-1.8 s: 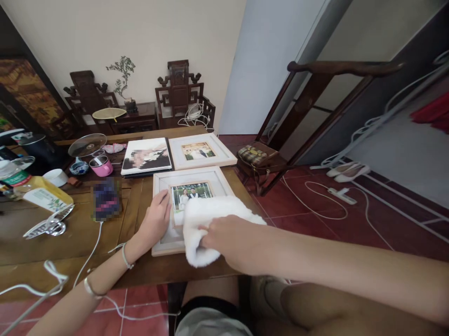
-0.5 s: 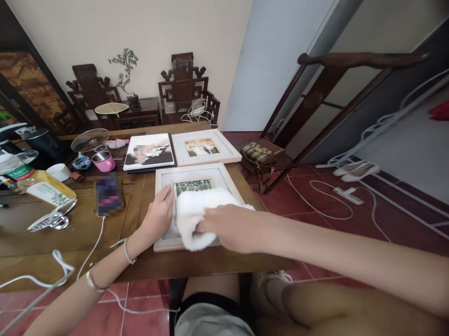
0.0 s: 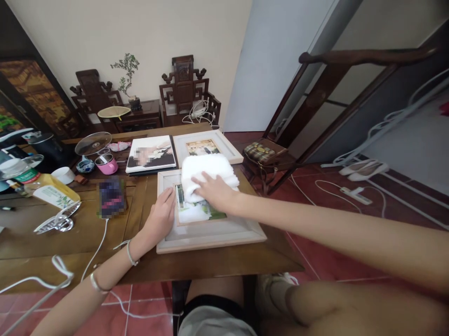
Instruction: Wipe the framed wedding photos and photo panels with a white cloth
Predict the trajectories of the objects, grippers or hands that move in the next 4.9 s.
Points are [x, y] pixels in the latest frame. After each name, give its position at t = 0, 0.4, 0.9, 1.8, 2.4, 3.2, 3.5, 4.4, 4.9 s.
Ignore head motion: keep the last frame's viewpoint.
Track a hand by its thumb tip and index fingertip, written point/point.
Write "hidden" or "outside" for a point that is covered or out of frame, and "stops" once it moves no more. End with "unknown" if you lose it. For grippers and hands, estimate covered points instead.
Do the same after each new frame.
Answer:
white cloth: [208, 176] [206, 232] [208, 167] [218, 177] [214, 216] [185, 172] [228, 170] [226, 168] [216, 209]
right hand: [213, 195]/[195, 194] [220, 252]/[199, 260] [211, 184]/[193, 182] [215, 196]/[200, 191] [221, 245]/[210, 246] [191, 188]/[181, 188] [226, 183]/[219, 187] [224, 182]/[209, 177] [228, 226]/[208, 230]

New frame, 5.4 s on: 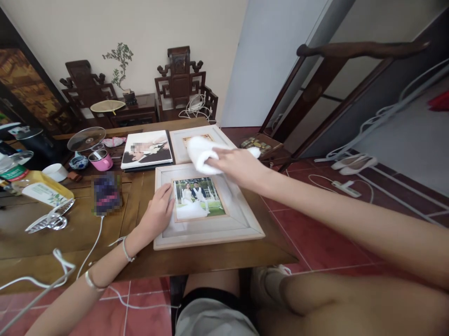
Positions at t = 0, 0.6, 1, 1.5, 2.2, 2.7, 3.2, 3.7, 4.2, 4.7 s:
white cloth: [209, 155] [217, 167] [231, 161] [239, 151] [223, 170] [227, 176] [226, 203] [225, 178] [224, 206] [218, 182]
right hand: [224, 165]/[206, 165] [211, 187]/[206, 183] [222, 179]/[217, 181] [234, 145]/[240, 155] [230, 193]/[217, 197] [232, 200]/[220, 200] [247, 225]/[231, 234] [226, 201]/[211, 198] [224, 237]/[209, 234] [221, 203]/[209, 205]

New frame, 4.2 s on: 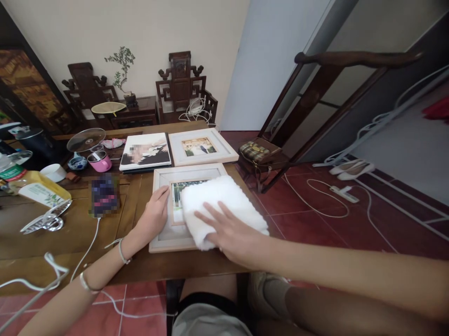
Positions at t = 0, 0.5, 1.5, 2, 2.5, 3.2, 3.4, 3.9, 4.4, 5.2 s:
white cloth: [220, 209] [215, 186] [238, 200] [188, 138] [207, 166] [235, 209] [225, 210] [217, 171] [226, 206] [224, 228]
left hand: [166, 200]/[173, 189] [166, 200]/[173, 190] [174, 204]/[175, 189] [174, 205]/[176, 190] [167, 202]/[174, 190] [163, 203]/[171, 190] [167, 201]/[172, 189] [168, 200]/[173, 189] [160, 203]/[172, 189] [159, 205]/[170, 189]
right hand: [220, 241]/[205, 238] [218, 206]/[206, 208] [235, 220]/[224, 226] [191, 162]/[179, 162] [210, 179]/[205, 187] [229, 229]/[222, 235] [222, 230]/[213, 236] [217, 189]/[204, 189] [223, 228]/[208, 227] [228, 265]/[212, 264]

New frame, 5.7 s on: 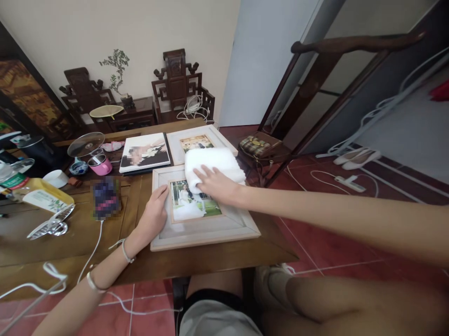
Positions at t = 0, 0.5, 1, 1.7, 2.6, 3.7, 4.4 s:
white cloth: [213, 169] [215, 226] [211, 164] [202, 204] [202, 216] [204, 211] [179, 145]
left hand: [160, 203]/[171, 189] [161, 203]/[171, 188] [160, 204]/[171, 189] [160, 205]/[171, 189] [161, 204]/[171, 189] [168, 195]/[170, 185] [170, 200]/[173, 190]
right hand: [210, 187]/[199, 186] [213, 266]/[200, 257] [212, 182]/[197, 180] [203, 236]/[188, 231] [204, 239]/[192, 246] [204, 244]/[192, 243] [182, 169]/[171, 169]

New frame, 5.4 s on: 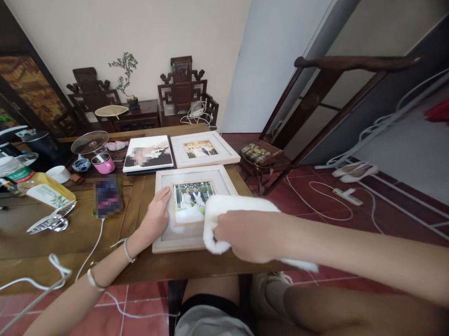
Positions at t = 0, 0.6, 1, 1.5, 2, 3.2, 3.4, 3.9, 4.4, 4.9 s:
white cloth: [244, 222] [218, 168] [228, 231] [206, 177] [208, 235] [229, 206] [229, 185] [193, 197] [189, 184] [185, 174]
left hand: [163, 205]/[174, 190] [164, 205]/[175, 190] [164, 205]/[175, 190] [163, 205]/[175, 190] [163, 204]/[173, 190] [171, 200]/[174, 189] [170, 199]/[174, 190] [166, 193]/[168, 182] [175, 204]/[176, 189] [174, 201]/[180, 191]
right hand: [237, 242]/[231, 249] [215, 185]/[202, 181] [230, 277]/[215, 269] [202, 194]/[191, 190] [208, 276]/[195, 272] [231, 229]/[219, 231] [227, 193]/[217, 199] [189, 221]/[179, 220] unknown

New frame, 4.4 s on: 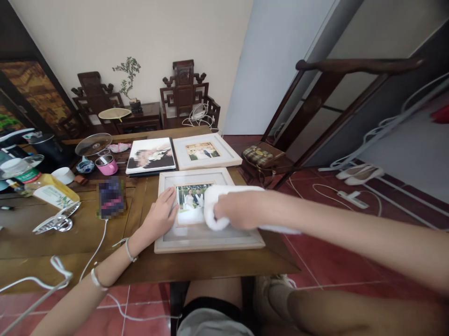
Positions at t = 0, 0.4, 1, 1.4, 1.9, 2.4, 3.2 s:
white cloth: [191, 186] [187, 176] [238, 208] [214, 178] [203, 212] [253, 188] [257, 193]
left hand: [177, 205]/[179, 190] [177, 202]/[182, 193] [173, 203]/[178, 191] [173, 203]/[178, 191] [171, 199]/[177, 188] [172, 201]/[162, 182] [158, 200]/[156, 191]

